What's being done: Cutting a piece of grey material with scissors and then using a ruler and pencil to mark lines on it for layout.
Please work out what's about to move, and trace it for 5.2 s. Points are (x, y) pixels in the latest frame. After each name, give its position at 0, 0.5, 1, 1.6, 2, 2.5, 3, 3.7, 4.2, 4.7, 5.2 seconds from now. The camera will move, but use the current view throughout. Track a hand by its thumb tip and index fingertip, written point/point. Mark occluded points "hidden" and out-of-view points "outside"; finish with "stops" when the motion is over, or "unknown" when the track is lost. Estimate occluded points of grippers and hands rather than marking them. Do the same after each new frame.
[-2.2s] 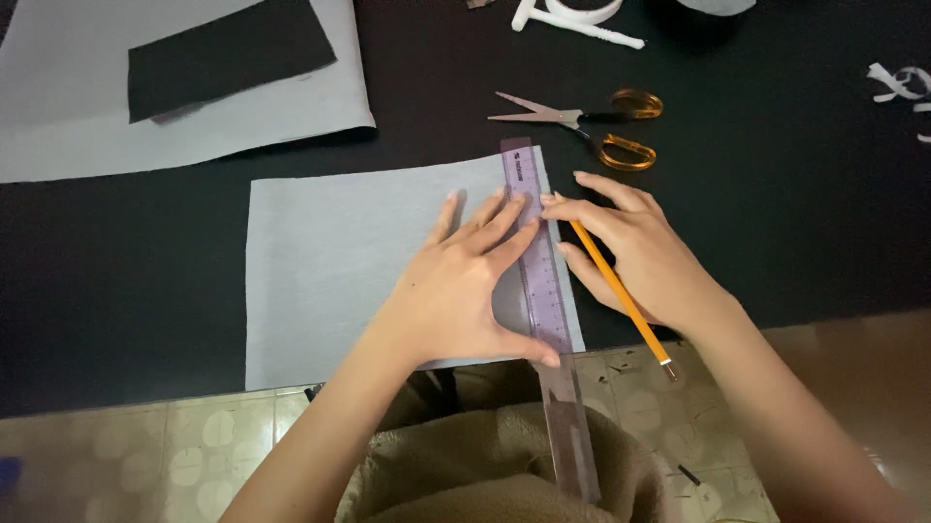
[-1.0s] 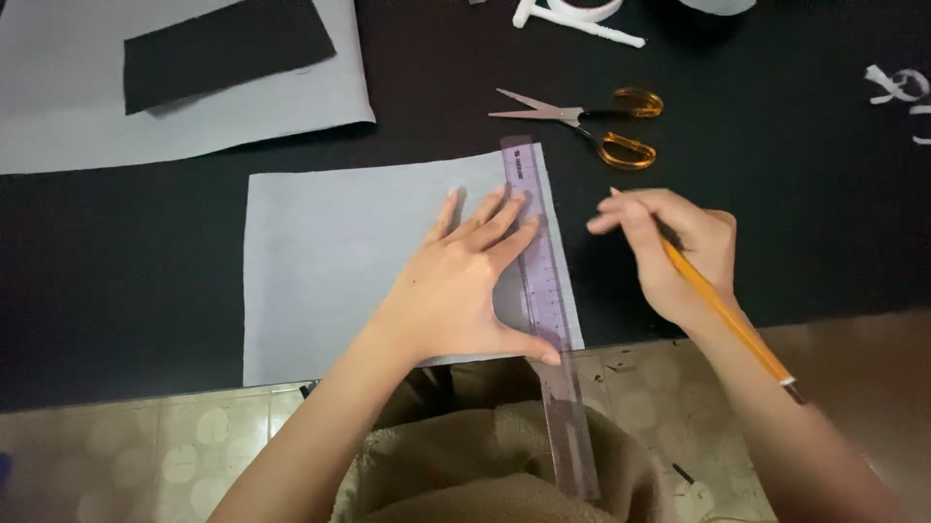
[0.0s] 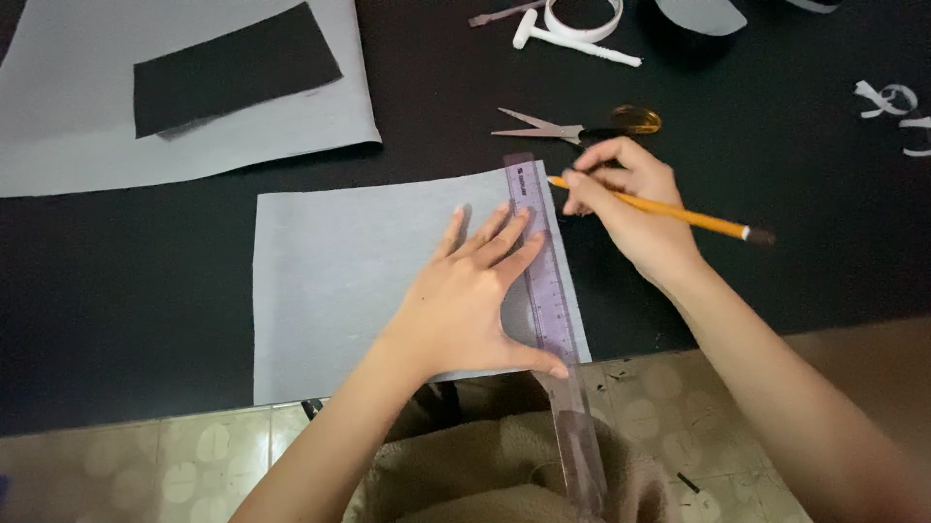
clear purple ruler: (551, 318) (552, 322) (551, 335) (553, 344) (555, 348) stops
orange pencil: (662, 209) (677, 231) (677, 227) (612, 269) (611, 267) (612, 266) (613, 266) (688, 233) (653, 212) (646, 209) (636, 211)
left hand: (561, 381)/(538, 234) (561, 347)/(542, 240) (558, 383)/(544, 262) (563, 385)/(545, 272) (560, 383)/(546, 276) stops
right hand: (568, 181)/(574, 173) (578, 201)/(592, 194) (586, 186)/(573, 186) (555, 239)/(543, 211) (555, 240)/(548, 204) (556, 240)/(546, 208) (554, 239)/(546, 209) (628, 166)/(608, 173) (566, 176)/(576, 198) (563, 177)/(572, 199) (556, 181)/(567, 202)

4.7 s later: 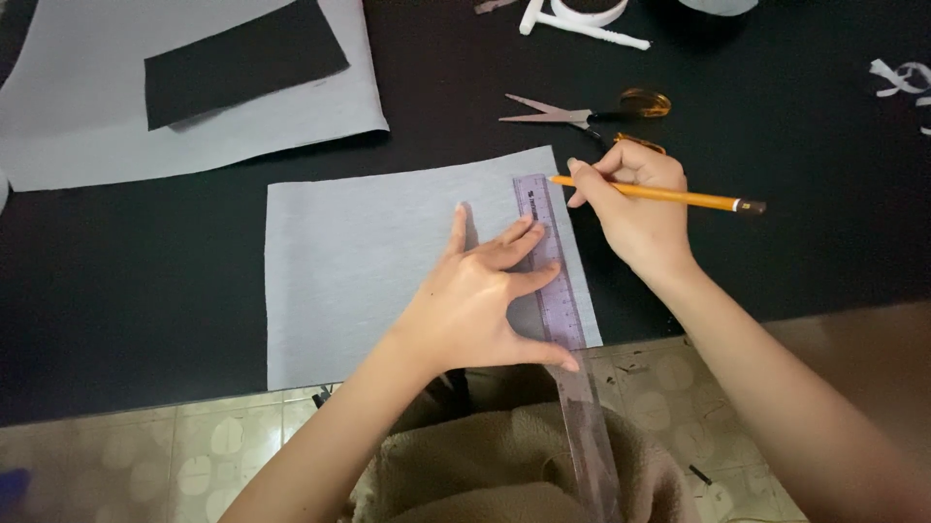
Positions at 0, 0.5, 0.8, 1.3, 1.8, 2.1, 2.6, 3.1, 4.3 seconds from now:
orange pencil: (658, 193) (647, 195) (627, 207) (624, 211) (721, 374) (795, 290) (653, 210) (642, 203) (596, 246)
right hand: (572, 163)/(582, 184) (566, 166)/(577, 187) (556, 170)/(572, 196) (557, 175)/(574, 200) (609, 327)/(616, 362) (695, 223)/(701, 246) (573, 179)/(579, 193) (568, 175)/(571, 187) (560, 212)/(559, 183)

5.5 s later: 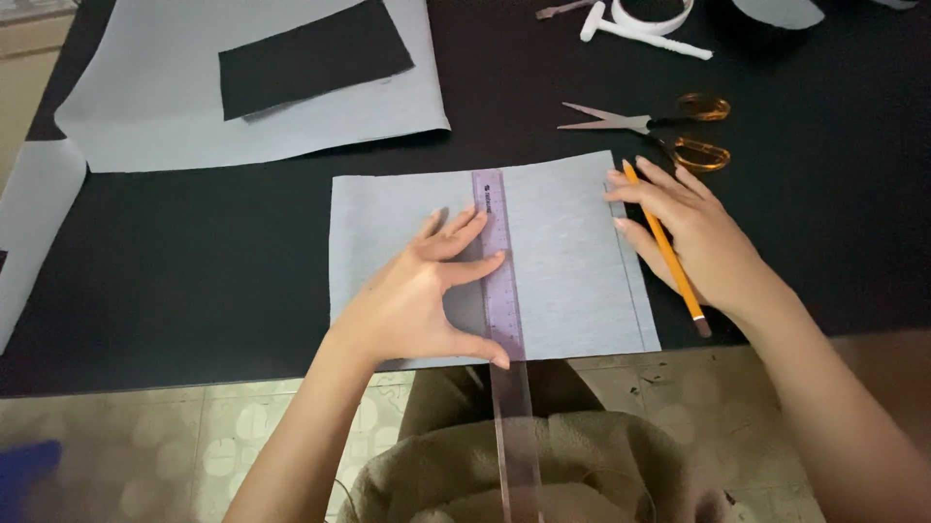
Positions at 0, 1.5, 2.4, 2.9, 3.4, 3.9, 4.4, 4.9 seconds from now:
clear purple ruler: (505, 333) (501, 347) (484, 318) (466, 309) (466, 326) (464, 338) stops
left hand: (507, 377)/(501, 263) (501, 381)/(502, 279) (469, 323)/(536, 294) (505, 324)/(559, 319) (542, 342)/(563, 316) (542, 351)/(559, 328) (543, 356)/(561, 332) (546, 360)/(560, 330)

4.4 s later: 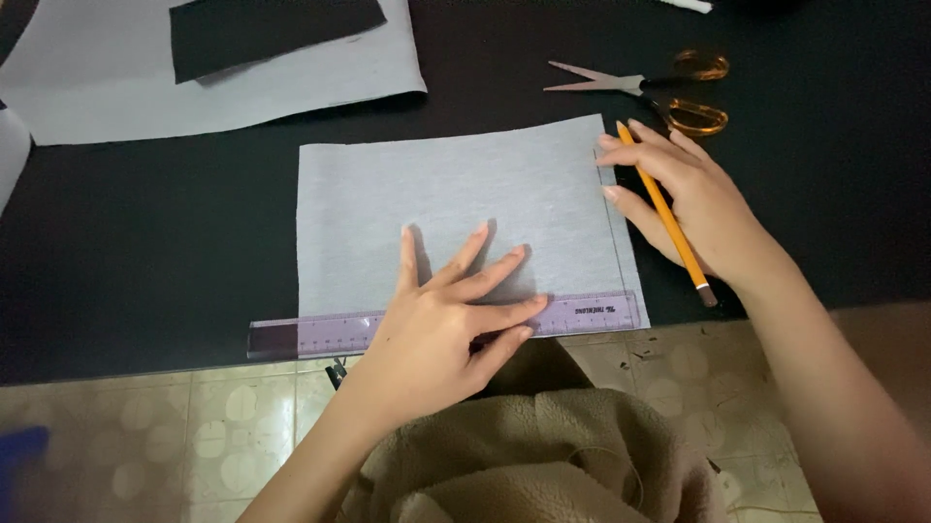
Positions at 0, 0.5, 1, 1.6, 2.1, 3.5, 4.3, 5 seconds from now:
orange pencil: (666, 214) (663, 214) (663, 215) (674, 213) (669, 284) (668, 280) (669, 278) (713, 273)
left hand: (527, 335)/(546, 310) (530, 340)/(545, 308) (528, 339)/(544, 309) (529, 340)/(542, 308) (531, 341)/(543, 309) (451, 334)/(472, 302) (447, 325)/(467, 308) (452, 335)/(466, 310)
right hand: (613, 199)/(601, 165) (611, 203)/(599, 165) (610, 203)/(598, 166) (617, 200)/(610, 160) (603, 309)/(573, 242) (611, 309)/(574, 235) (610, 309)/(574, 236) (635, 263)/(619, 214)

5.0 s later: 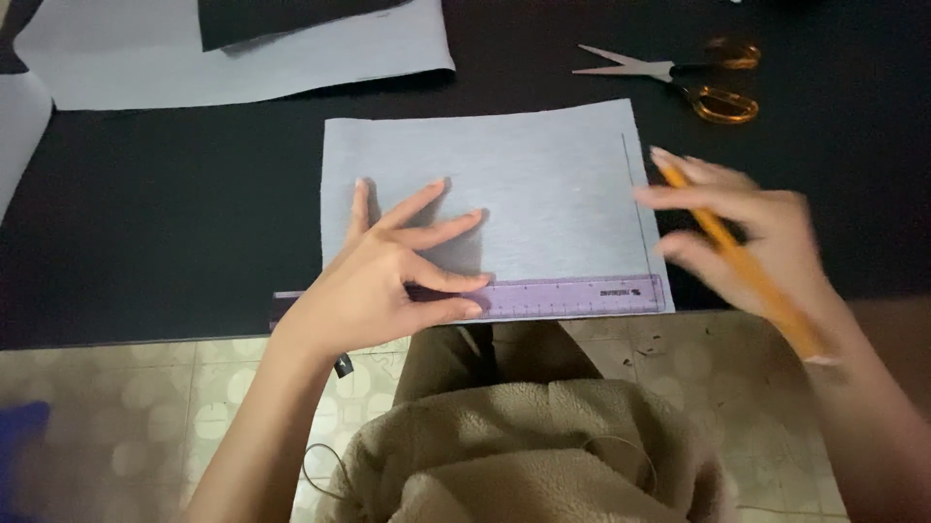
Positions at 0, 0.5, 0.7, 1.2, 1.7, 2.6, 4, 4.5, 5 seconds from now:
clear purple ruler: (468, 302) (466, 302) (465, 302) (467, 304) (467, 304) (467, 284) (458, 134) stops
orange pencil: (742, 261) (693, 281) (696, 303) (678, 281) (673, 276) (720, 206) (693, 194) (693, 192) (686, 188)
left hand: (475, 315)/(489, 292) (476, 314)/(490, 294) (476, 312)/(490, 292) (474, 315)/(487, 293) (476, 315)/(490, 292) (475, 292)/(489, 279) (466, 146)/(472, 119) stops
right hand: (661, 250)/(647, 200) (557, 263)/(583, 307) (536, 291)/(572, 299) (533, 297)/(589, 317) (541, 293)/(597, 311) (701, 140)/(657, 189) (652, 155)/(616, 119) (653, 150)/(615, 119) (657, 153)/(624, 106)

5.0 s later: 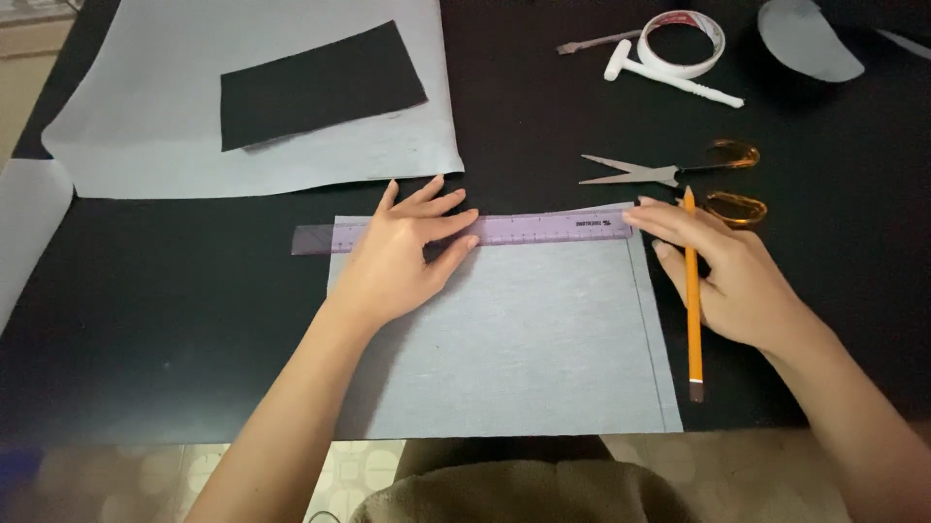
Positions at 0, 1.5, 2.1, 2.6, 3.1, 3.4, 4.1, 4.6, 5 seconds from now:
clear purple ruler: (464, 231) (463, 231) (465, 230) (465, 231) (467, 227) (464, 230) (466, 229) (465, 231) (398, 315)
orange pencil: (692, 293) (690, 292) (690, 292) (688, 291) (697, 235) (647, 224) (752, 175) (711, 191) (628, 264)
small rectangular grey fabric piece: (489, 315) (489, 315) (489, 315) (489, 315) (489, 315) (489, 315) (489, 315) (489, 315) (479, 332)
left hand: (471, 243)/(478, 215) (471, 242)/(478, 215) (471, 240)/(478, 216) (472, 241)/(479, 216) (472, 236)/(480, 215) (468, 239)/(484, 217) (473, 237)/(480, 215) (473, 241)/(480, 217) (413, 323)/(403, 304)
right hand: (663, 255)/(629, 209) (664, 254)/(627, 212) (665, 253)/(630, 212) (666, 252)/(629, 214) (596, 181)/(593, 192) (527, 211)/(545, 234) (698, 96)/(667, 135) (618, 139)/(595, 166) (563, 244)/(580, 220)

